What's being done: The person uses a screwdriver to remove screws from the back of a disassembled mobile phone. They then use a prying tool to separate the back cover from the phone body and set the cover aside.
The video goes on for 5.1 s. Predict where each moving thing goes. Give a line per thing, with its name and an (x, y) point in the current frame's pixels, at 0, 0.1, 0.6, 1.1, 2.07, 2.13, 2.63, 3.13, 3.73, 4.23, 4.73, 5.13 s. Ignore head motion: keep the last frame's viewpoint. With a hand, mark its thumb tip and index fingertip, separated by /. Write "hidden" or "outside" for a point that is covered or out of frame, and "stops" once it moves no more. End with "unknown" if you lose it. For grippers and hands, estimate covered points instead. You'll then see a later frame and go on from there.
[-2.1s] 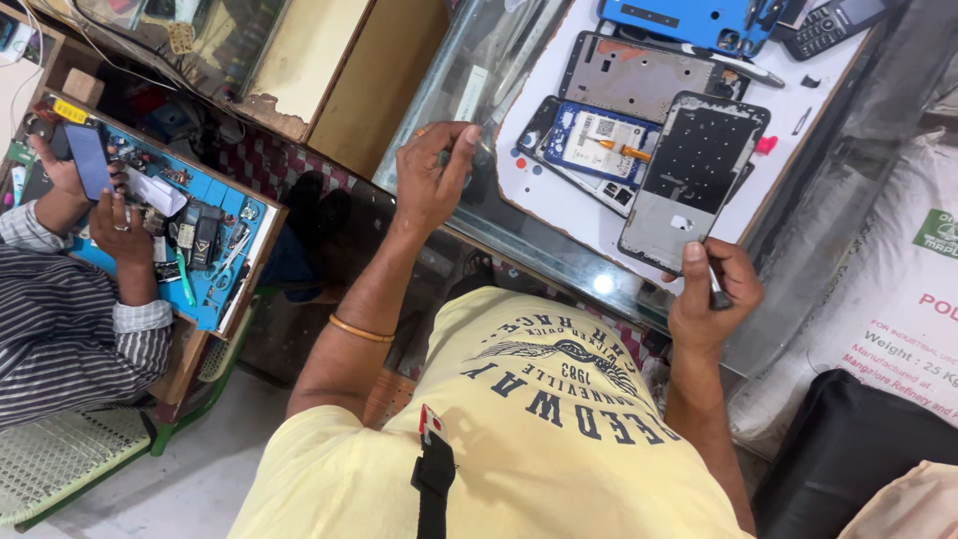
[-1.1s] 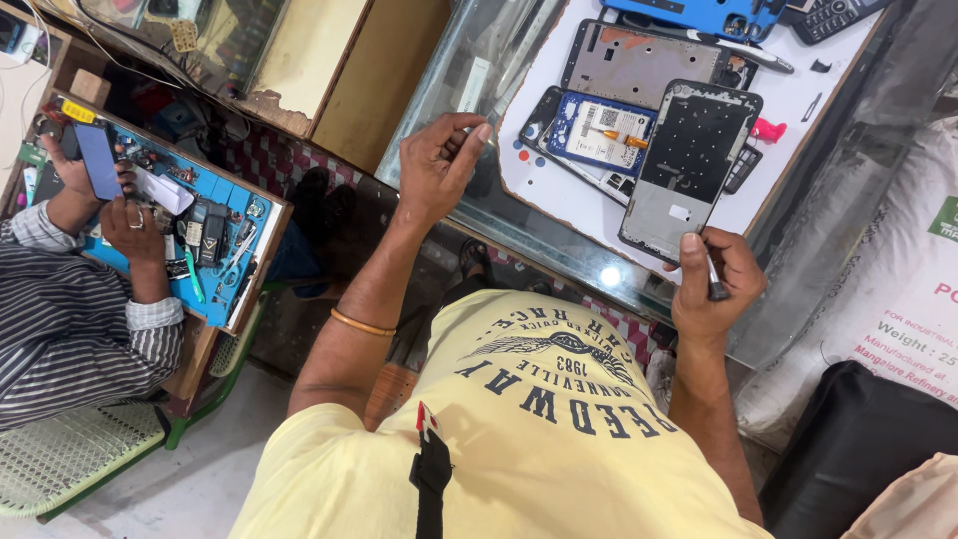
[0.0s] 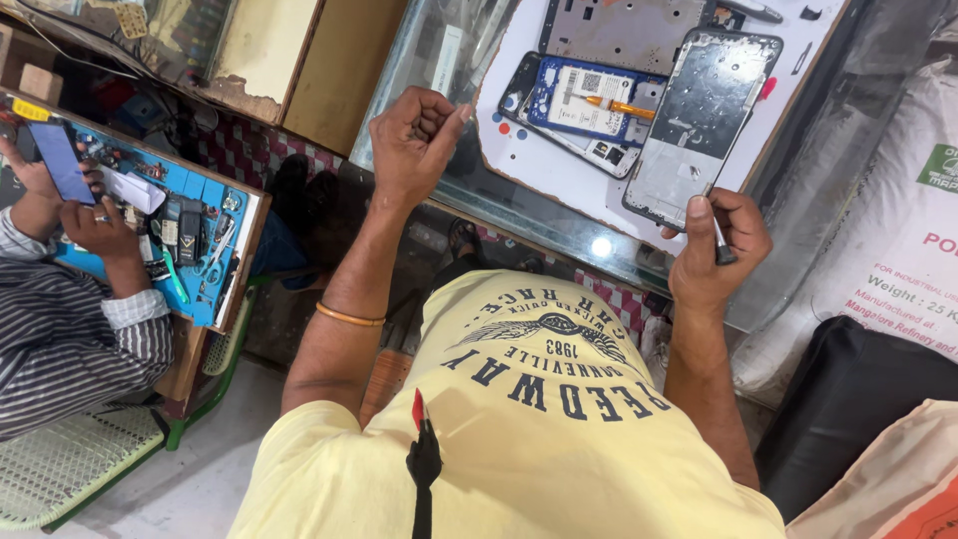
black and silver phone frame: (702, 130) (703, 131) (726, 123) (724, 114) (607, 203) (606, 202) (602, 170) stops
worn gray metal phone chassis: (629, 30) (629, 30) (629, 30) hidden hidden hidden hidden hidden (698, 65) (699, 52) (700, 51) (706, 79)
silver screwdriver with black cap: (720, 243) (721, 242) (730, 235) (738, 224) (715, 264) (711, 263) (738, 214) (735, 168) (779, 200) (784, 186) (785, 184) (797, 190)
left hand: (464, 108)/(449, 115) (465, 109)/(447, 124) (442, 101)/(448, 86) (458, 109)/(444, 119) (495, 202)/(488, 178) (498, 205)/(491, 180) (511, 111)/(511, 84) unknown
right hand: (701, 195)/(696, 196) (702, 197)/(697, 196) (721, 187)/(717, 183) (728, 189)/(723, 172) (678, 233)/(717, 216) (674, 231)/(712, 216) (714, 173)/(732, 165) (723, 112)/(732, 101) (781, 147)/(763, 149) (790, 126)/(764, 130) (784, 125)/(777, 112) (798, 139)/(778, 140)

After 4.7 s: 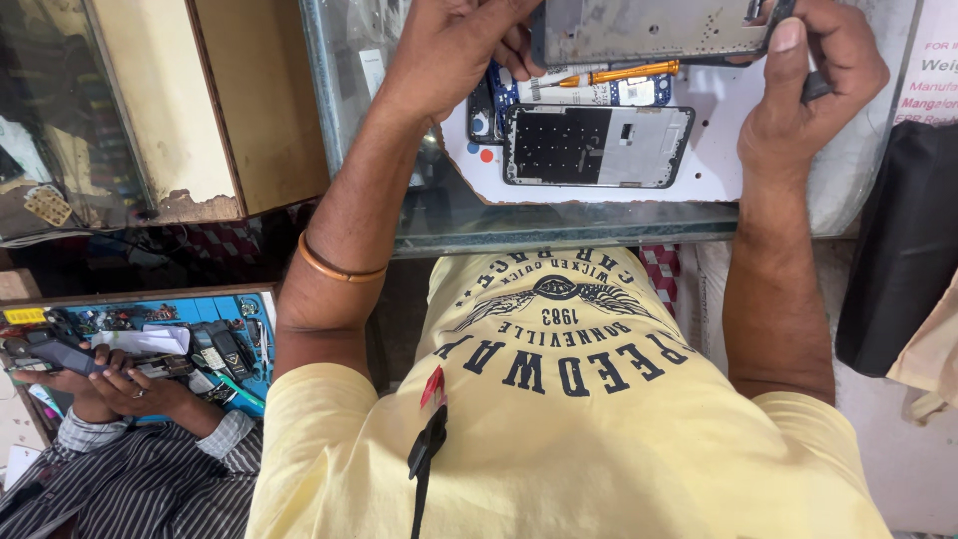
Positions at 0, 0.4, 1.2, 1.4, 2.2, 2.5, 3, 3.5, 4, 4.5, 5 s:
worn gray metal phone chassis: (659, 22) (686, 60) (576, 54) (577, 61) (557, 55) (535, 56) (543, 71) (519, 106) (559, 136) (551, 90) (533, 101)
silver screwdriver with black cap: (814, 81) (830, 66) (793, 63) (728, 87) (559, 119) (533, 162) (618, 189) (616, 223) (712, 87) (695, 104) (682, 117)
left hand: outside/(542, 14) (573, 101)/(579, 103) (526, 2)/(622, 37) (524, 11)/(612, 52) outside/(579, 41) (486, 6)/(582, 21) (488, 12)/(583, 40) (448, 58)/(554, 63) (489, 98)/(565, 129) (463, 89)/(491, 72) (466, 100)/(488, 84)
right hand: (788, 20)/outside (808, 12)/(784, 16) (771, 39)/(761, 2) (689, 58)/(695, 3) (546, 141)/(543, 110) (525, 171)/(518, 153) (611, 188)/(603, 176) (607, 217)/(601, 212) (668, 72)/(689, 50) (647, 80)/(672, 64) (637, 94)/(646, 66)

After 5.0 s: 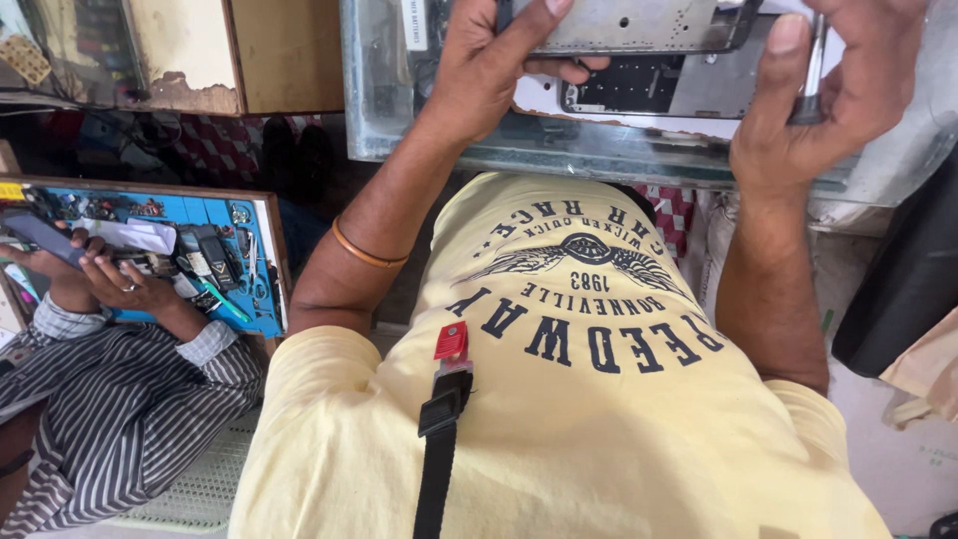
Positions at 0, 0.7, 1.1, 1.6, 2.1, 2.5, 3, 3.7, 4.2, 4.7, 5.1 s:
worn gray metal phone chassis: (629, 18) (545, 15) outside outside outside outside outside outside outside (581, 3) (581, 0)
silver screwdriver with black cap: (814, 63) (608, 59) (593, 39) outside (818, 30) (755, 94) (801, 67) (630, 113) (593, 87) (650, 33) (657, 31)
left hand: (551, 4)/outside (558, 19)/(587, 8) (561, 13)/outside outside outside outside outside outside outside outside outside
right hand: (768, 25)/outside (607, 59)/(581, 4) (594, 43)/outside outside (803, 25)/outside (749, 79)/(743, 56) (781, 63)/(787, 32) (610, 100)/(605, 87) (592, 90)/(569, 66) (633, 11)/outside (637, 7)/outside

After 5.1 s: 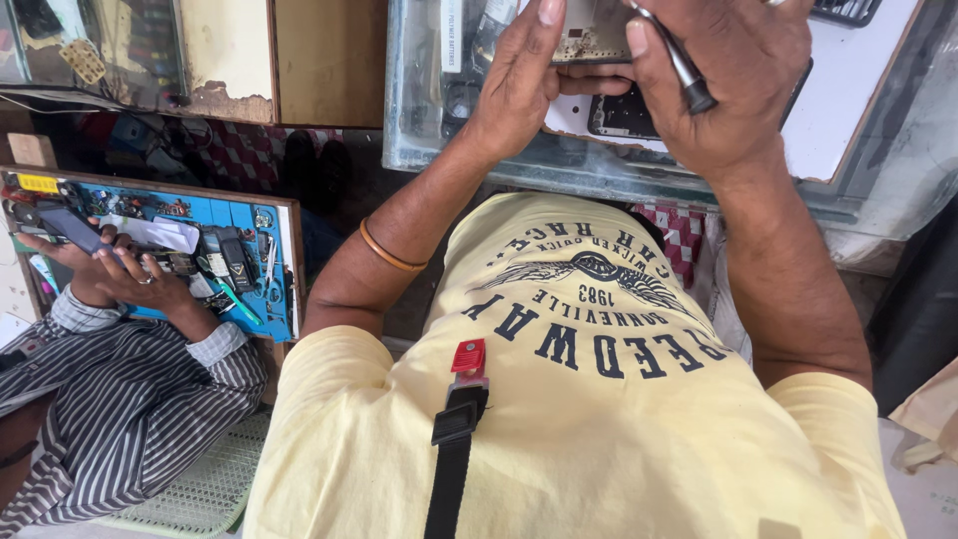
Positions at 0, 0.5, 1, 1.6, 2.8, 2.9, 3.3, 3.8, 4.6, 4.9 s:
worn gray metal phone chassis: (602, 27) (596, 25) (641, 19) (626, 17) (589, 37) (588, 33) (606, 29) (653, 27) (626, 30) (654, 26)
silver screwdriver with black cap: (674, 54) (665, 55) (778, 55) (871, 46) (654, 63) (640, 62) (684, 54) (780, 71) (688, 62) (785, 75)
left hand: (545, 16)/outside (546, 16)/outside (542, 19)/outside (521, 13)/outside (545, 15)/(609, 4) (545, 14)/outside (552, 15)/outside (564, 20)/outside (575, 23)/outside (574, 21)/outside
right hand: (656, 32)/(644, 3) (645, 31)/(630, 1) (741, 8)/(747, 24) (827, 16)/(846, 10) (638, 50)/(621, 21) (629, 52)/(617, 30) (662, 30)/(649, 4) (754, 22)/(744, 2) (667, 29)/outside (757, 31)/(762, 20)

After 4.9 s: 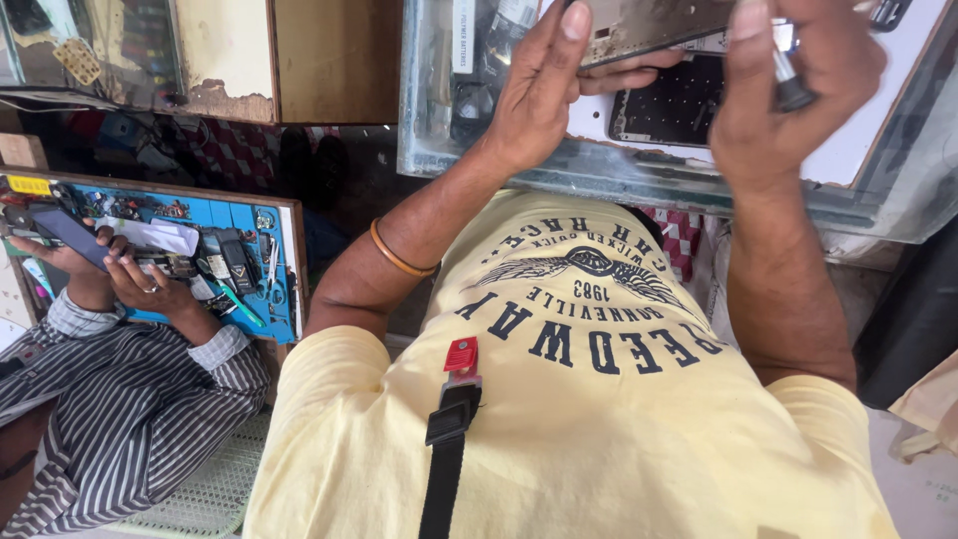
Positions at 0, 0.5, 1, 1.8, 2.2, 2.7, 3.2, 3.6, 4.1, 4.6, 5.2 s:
worn gray metal phone chassis: (651, 24) (639, 21) (625, 36) (685, 41) (759, 59) (720, 70) (714, 76) stops
silver screwdriver with black cap: (784, 72) (915, 43) (847, 63) (733, 144) (832, 96) (829, 87) (831, 88) (832, 91) (823, 91) stops
left hand: (570, 21)/outside (554, 24)/outside (519, 46)/(587, 14) (567, 63)/(633, 36) (630, 134)/(693, 78) (642, 117)/(623, 43) (636, 114)/(643, 60) (636, 118)/(644, 73) (634, 108)/(644, 63) (633, 110)/(643, 63) (636, 115)/(647, 70)
right hand: (756, 28)/(761, 16) (862, 7)/(903, 9) (831, 57)/(822, 27) (723, 150)/(722, 126) (820, 93)/(802, 69) (784, 62)/(777, 55) (793, 70)/(780, 61) (793, 74)/(777, 58) (778, 97)/(776, 55) (780, 97)/(772, 72) (787, 87)/(775, 74)

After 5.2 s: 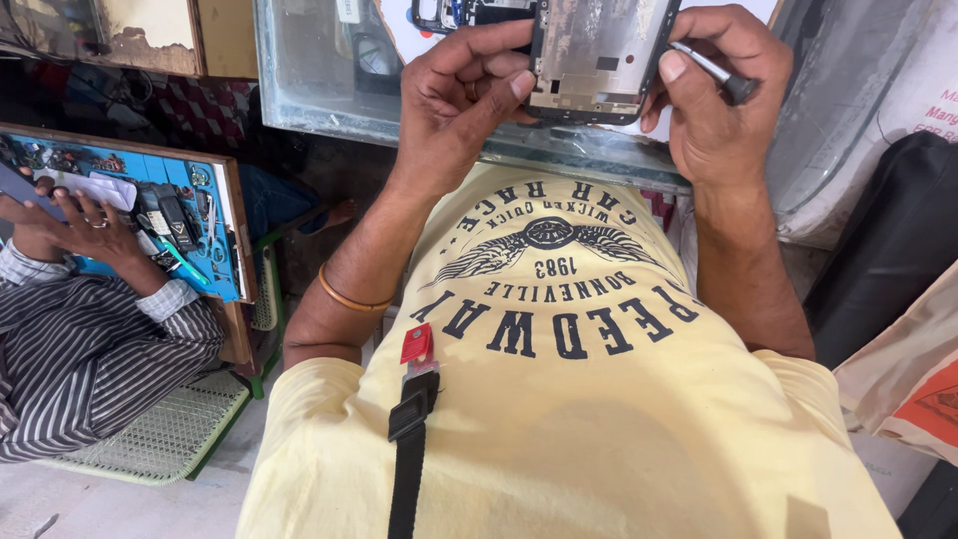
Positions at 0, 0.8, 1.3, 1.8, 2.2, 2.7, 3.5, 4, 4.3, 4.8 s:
worn gray metal phone chassis: (602, 45) (617, 45) (491, 37) (513, 60) (522, 70) (525, 61) (532, 60) (534, 62) (523, 64) (508, 38)
silver screwdriver with black cap: (711, 69) (715, 71) (528, 108) (631, 68) (592, 46) (639, 37) (645, 50) (655, 50) (648, 58) (638, 70)
left hand: (524, 82)/(530, 33) (540, 90)/(530, 19) (495, 66)/(564, 20) (417, 7)/(557, 19) (449, 26)/(574, 34) (445, 40)/(565, 34) (445, 44)/(563, 35) (455, 51)/(569, 30) (436, 30)/(563, 24) outside
right hand: (672, 57)/(665, 42) (675, 54)/(662, 36) (514, 125)/(522, 82) (619, 87)/(614, 19) (567, 33)/outside (617, 4)/outside (622, 27)/outside (623, 28)/outside unknown

